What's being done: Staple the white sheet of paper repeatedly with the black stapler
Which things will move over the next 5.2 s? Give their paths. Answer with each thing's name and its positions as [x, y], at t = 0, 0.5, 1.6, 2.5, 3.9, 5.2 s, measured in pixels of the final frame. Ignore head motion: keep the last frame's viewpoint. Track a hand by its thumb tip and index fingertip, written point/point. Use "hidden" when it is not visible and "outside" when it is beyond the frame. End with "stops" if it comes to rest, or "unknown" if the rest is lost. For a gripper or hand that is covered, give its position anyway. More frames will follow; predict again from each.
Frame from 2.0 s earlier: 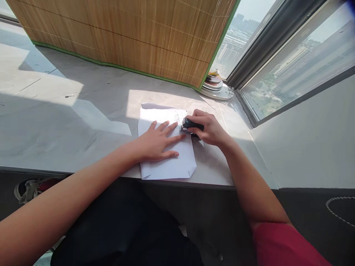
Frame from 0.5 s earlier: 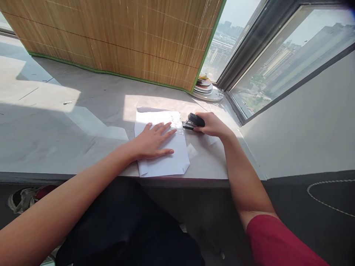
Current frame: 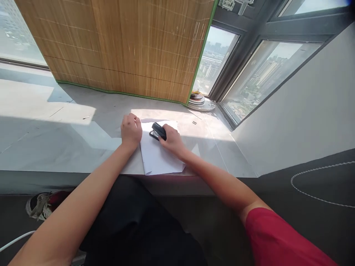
black stapler: [158, 132] [192, 137] [129, 132] [165, 131] [165, 131] [162, 131]
white sheet of paper: [162, 148] [194, 151] [131, 145] [165, 145] stops
left hand: [135, 119]/[137, 122] [134, 119]/[135, 123] [91, 115]/[101, 118] [146, 133]/[150, 129] [143, 131]/[148, 129] [133, 121]/[136, 119]
right hand: [160, 135]/[162, 132] [192, 140]/[194, 135] [124, 121]/[122, 112] [166, 121]/[167, 124] [180, 125]/[178, 131] [163, 132]/[162, 128]

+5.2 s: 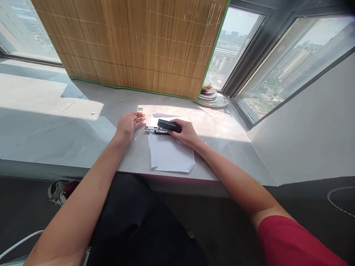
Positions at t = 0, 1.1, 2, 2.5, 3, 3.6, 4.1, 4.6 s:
black stapler: [168, 128] [176, 119] [173, 129] stops
small strip of staples: [140, 109] [140, 109] [140, 109] [140, 109] [139, 109] [151, 115] [157, 127] [156, 127]
small strip of staples: hidden [143, 123] [183, 120] [201, 118] [201, 116] hidden hidden hidden
left hand: [139, 117]/[142, 114] [146, 120]/[149, 114] [174, 128]/[164, 120] [138, 112]/[140, 109] [138, 110]/[142, 111] [153, 119]/[154, 117] [156, 129]/[158, 128] [156, 130]/[158, 128]
right hand: [169, 129]/[169, 124] [175, 123]/[174, 117] [166, 133]/[166, 129] [200, 115]/[200, 117] [200, 114]/[200, 114] [193, 116]/[190, 116] [191, 120]/[188, 119] [180, 121]/[177, 118]

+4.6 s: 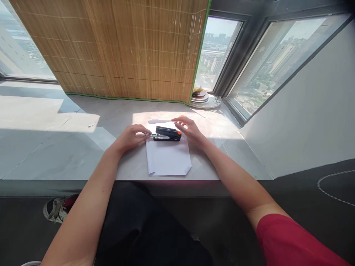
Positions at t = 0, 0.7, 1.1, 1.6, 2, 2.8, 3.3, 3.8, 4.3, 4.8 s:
black stapler: [167, 134] [169, 136] [173, 130] [190, 129] [184, 135] [183, 138] [180, 135] [176, 134] stops
white sheet of paper: [168, 149] [168, 149] [168, 149] [161, 152] [154, 149] [151, 147] [157, 152] stops
left hand: [152, 137]/[153, 135] [159, 142]/[156, 132] [161, 136]/[161, 128] [161, 140]/[162, 134] [160, 142]/[161, 134] [156, 140]/[157, 134] [164, 155]/[172, 146] stops
right hand: [174, 126]/[171, 123] [170, 141]/[166, 131] [176, 135]/[173, 124] [191, 132]/[188, 125] [185, 140]/[179, 132] [182, 144]/[177, 136] [176, 139]/[170, 132] [172, 136]/[166, 133] [172, 137]/[165, 135] [172, 137]/[167, 137]

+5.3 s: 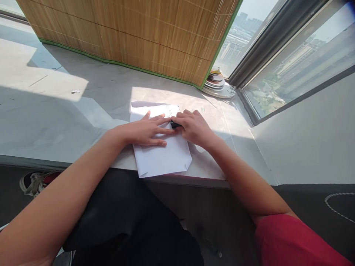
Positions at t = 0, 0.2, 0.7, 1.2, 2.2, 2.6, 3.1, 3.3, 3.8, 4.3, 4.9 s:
black stapler: [179, 123] [180, 122] [193, 115] [181, 107] [205, 133] [205, 133] [181, 125] [149, 118] [136, 118] [173, 126] [173, 122]
white sheet of paper: [160, 140] [160, 140] [160, 140] [160, 140] [160, 140] [160, 140] [178, 140] [143, 132] [134, 136] [169, 140] [168, 140]
left hand: [165, 145]/[176, 135] [165, 145]/[175, 134] [165, 144]/[174, 129] [148, 100]/[154, 102] [136, 99]/[138, 108] [134, 111]/[131, 118] [117, 100]/[120, 109] [102, 92]/[111, 101] [95, 88]/[103, 99] [147, 111]/[146, 117] [153, 121]/[155, 119]
right hand: [179, 126]/[172, 127] [180, 124]/[172, 122] [191, 117]/[188, 109] [180, 114]/[179, 103] [212, 123]/[215, 119] [216, 119]/[218, 124] [169, 110]/[168, 104] [142, 104]/[143, 99] [134, 107]/[134, 110] [167, 118]/[171, 120] [174, 130]/[179, 128]

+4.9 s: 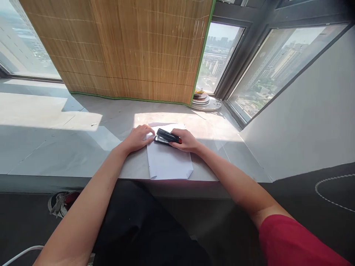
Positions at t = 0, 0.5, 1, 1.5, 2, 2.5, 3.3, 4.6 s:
black stapler: [168, 137] [165, 135] [166, 135] [164, 138] [163, 137] [157, 136] [164, 138] [164, 138]
left hand: [153, 138]/[155, 137] [149, 138]/[155, 135] [146, 139]/[154, 136] [151, 135]/[150, 137] [142, 128]/[147, 126] [135, 133]/[141, 128] [147, 122]/[149, 123] [144, 125]/[145, 124]
right hand: [170, 144]/[174, 142] [169, 136]/[165, 132] [180, 130]/[182, 137] [177, 133]/[187, 136] [165, 142]/[166, 136] [165, 139]/[156, 141] [166, 140]/[168, 135] [195, 128]/[190, 120]

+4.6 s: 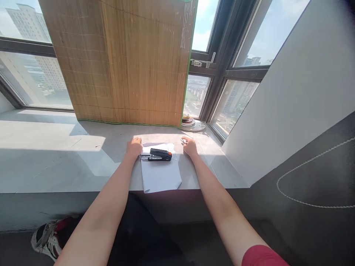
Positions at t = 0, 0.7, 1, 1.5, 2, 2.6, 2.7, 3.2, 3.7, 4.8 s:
black stapler: [160, 155] [160, 155] [158, 155] [159, 154] [159, 154] [164, 150] [165, 150] [161, 157] [158, 158] [179, 158]
white sheet of paper: [160, 168] [160, 168] [160, 168] [160, 168] [160, 168] [160, 168] [160, 168] [160, 168] [160, 168] [181, 167]
left hand: [142, 145]/[143, 143] [144, 146]/[145, 148] [144, 148]/[146, 151] [148, 157]/[150, 155] [149, 158]/[151, 156] [149, 156]/[150, 156] [149, 155]/[148, 156] [158, 161]/[154, 154] [156, 160]/[150, 155] [157, 151]/[151, 159]
right hand: [185, 146]/[181, 140] [167, 148]/[166, 150] [161, 158]/[159, 152] [161, 158]/[160, 154] [161, 158]/[160, 154] [166, 150]/[164, 147] [166, 150]/[165, 147] [164, 157]/[160, 152] [159, 161]/[157, 155] [167, 148]/[168, 143]

